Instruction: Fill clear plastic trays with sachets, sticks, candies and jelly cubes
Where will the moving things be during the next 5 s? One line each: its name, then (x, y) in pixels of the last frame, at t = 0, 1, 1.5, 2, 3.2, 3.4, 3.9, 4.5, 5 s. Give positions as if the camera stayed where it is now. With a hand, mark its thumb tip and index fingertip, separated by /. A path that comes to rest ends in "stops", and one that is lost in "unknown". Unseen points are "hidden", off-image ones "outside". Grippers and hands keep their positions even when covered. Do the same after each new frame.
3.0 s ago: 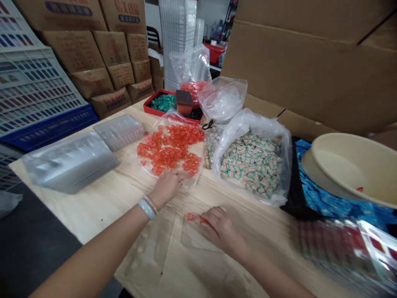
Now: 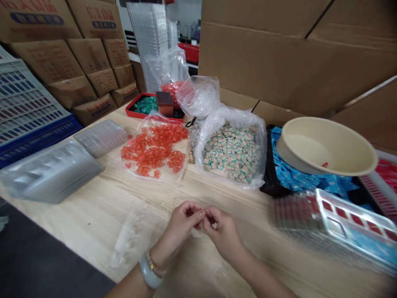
red jelly cube: (203, 215) (193, 212) stops
red jelly cube: hidden hidden hidden (169, 175) (173, 183) (175, 186) (183, 192) (206, 207) (202, 205)
left hand: (204, 211)/(201, 214) (185, 219)/(189, 218) (157, 175)/(159, 176) (164, 173)/(166, 169) (168, 186)/(172, 178) (169, 190)/(175, 180) (184, 193)/(180, 192) (176, 174)/(179, 175) (178, 195)/(179, 198)
right hand: (201, 217)/(201, 222) (195, 215)/(193, 215) (172, 175)/(167, 173) (164, 173)/(167, 174) (175, 187)/(169, 185) (179, 189)/(171, 186) (181, 197)/(176, 193) (208, 211)/(204, 214) (204, 217)/(201, 213)

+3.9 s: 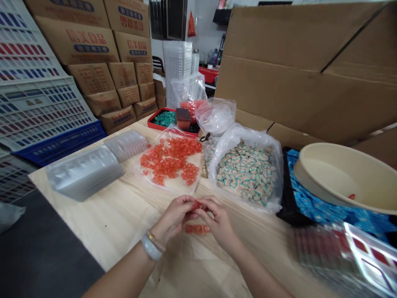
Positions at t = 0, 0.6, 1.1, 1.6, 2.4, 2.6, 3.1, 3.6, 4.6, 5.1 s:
red jelly cube: (195, 205) (218, 227) (214, 227) (215, 224) (215, 219) stops
red jelly cube: hidden hidden (193, 205) (216, 249) (226, 275) (227, 267) (225, 238) (224, 219) stops
red jelly cube: hidden hidden hidden hidden hidden hidden hidden hidden (253, 242) (268, 265)
red jelly cube: hidden hidden hidden hidden hidden hidden hidden hidden (240, 237) (253, 280)
left hand: (201, 206)/(197, 205) (190, 187)/(193, 188) (196, 208)/(195, 211) (218, 261)/(221, 249) (235, 280)/(233, 289) (234, 273)/(233, 292) (217, 234)/(219, 233) (190, 178)/(189, 177) (249, 245)/(247, 243) (256, 286)/(261, 279)
right hand: (198, 210)/(193, 205) (222, 230)/(218, 233) (217, 236)/(214, 231) (220, 253)/(221, 260) (233, 295)/(226, 279) (235, 279)/(230, 272) (222, 231)/(220, 233) (201, 170)/(196, 171) (256, 247)/(245, 241) (269, 268)/(262, 262)

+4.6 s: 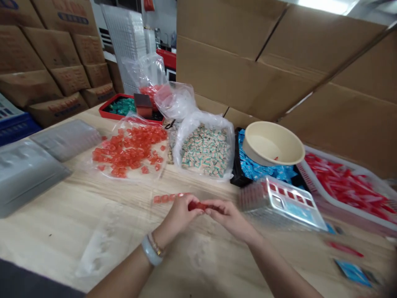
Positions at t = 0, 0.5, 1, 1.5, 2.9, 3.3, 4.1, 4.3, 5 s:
clear plastic tray: (202, 252) (214, 261) (211, 262) (211, 266) (204, 258) (205, 261) (206, 267) (203, 267) (199, 256)
red jelly cube: (205, 206) (221, 221) (220, 231) (218, 231) (213, 241) stops
red jelly cube: (196, 205) (203, 229) (200, 232) (200, 232) (193, 231) (160, 210) hidden hidden (212, 243)
left hand: (203, 210)/(202, 208) (209, 239)/(214, 232) (205, 237)/(208, 231) (206, 241)/(207, 235) (193, 230)/(195, 236) (156, 207)/(159, 214) (201, 258)/(206, 245) (192, 264)/(200, 253) (172, 235)/(177, 220)
right hand: (206, 209)/(199, 207) (220, 222)/(216, 220) (220, 234)/(214, 228) (221, 236)/(215, 230) (200, 194)/(192, 194) (116, 65)/(113, 56) (211, 237)/(206, 244) (215, 256)/(210, 262) (211, 253)/(205, 236)

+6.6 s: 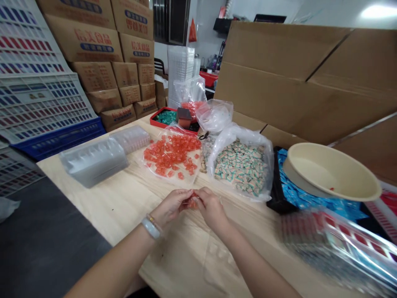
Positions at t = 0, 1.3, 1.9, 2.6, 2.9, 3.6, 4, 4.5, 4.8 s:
red jelly cube: (194, 196) (243, 261) (251, 287) (232, 262) (230, 260) (232, 262) stops
red jelly cube: hidden hidden (233, 292) (224, 280) (223, 277) (225, 287) outside stops
left hand: (195, 191)/(196, 197) (237, 267)/(236, 265) (244, 279)/(245, 286) (228, 284)/(235, 288) (227, 282)/(231, 276) outside/(233, 294) outside outside (229, 295)/(226, 290)
right hand: (195, 199)/(189, 195) (240, 267)/(241, 270) (256, 294)/(248, 289) (234, 264)/(230, 263) (233, 264)/(228, 261) (238, 297)/(232, 293) outside outside outside

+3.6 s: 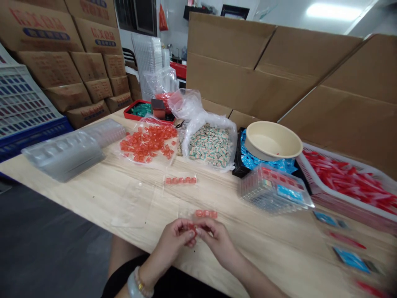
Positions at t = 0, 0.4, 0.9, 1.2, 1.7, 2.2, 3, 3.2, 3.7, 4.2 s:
clear plastic tray: (197, 222) (197, 222) (197, 222) (197, 222) (197, 222) (197, 222) (204, 229) (201, 227) (178, 216) (178, 216)
red jelly cube: (192, 228) (193, 237) (193, 238) (193, 238) (193, 212) (199, 212) (199, 215) stops
left hand: (197, 232)/(196, 228) (198, 242)/(198, 235) (190, 229)/(190, 239) (192, 227)/(192, 227) (187, 218)/(193, 210) (197, 215)/(200, 215) (205, 217)/(206, 215) (175, 189)/(179, 184) (134, 158)/(138, 158) (124, 191)/(127, 188)
right hand: (198, 227)/(195, 227) (194, 240)/(195, 246) (195, 233)/(199, 241) (196, 244)/(188, 236) (194, 214)/(193, 211) (201, 215)/(200, 215) (208, 218)/(202, 211) (215, 219)/(207, 207) (143, 158)/(139, 158) (148, 160)/(146, 160)

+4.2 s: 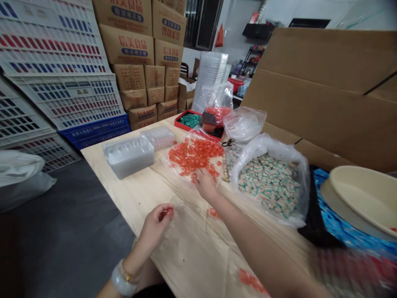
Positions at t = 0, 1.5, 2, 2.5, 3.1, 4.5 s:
red jelly cube: (169, 212) hidden (183, 209) hidden hidden (195, 216)
left hand: (171, 213)/(173, 207) (185, 207)/(185, 211) (187, 210)/(184, 215) (186, 210)/(183, 214) (196, 178)/(195, 180) (233, 259)/(234, 243)

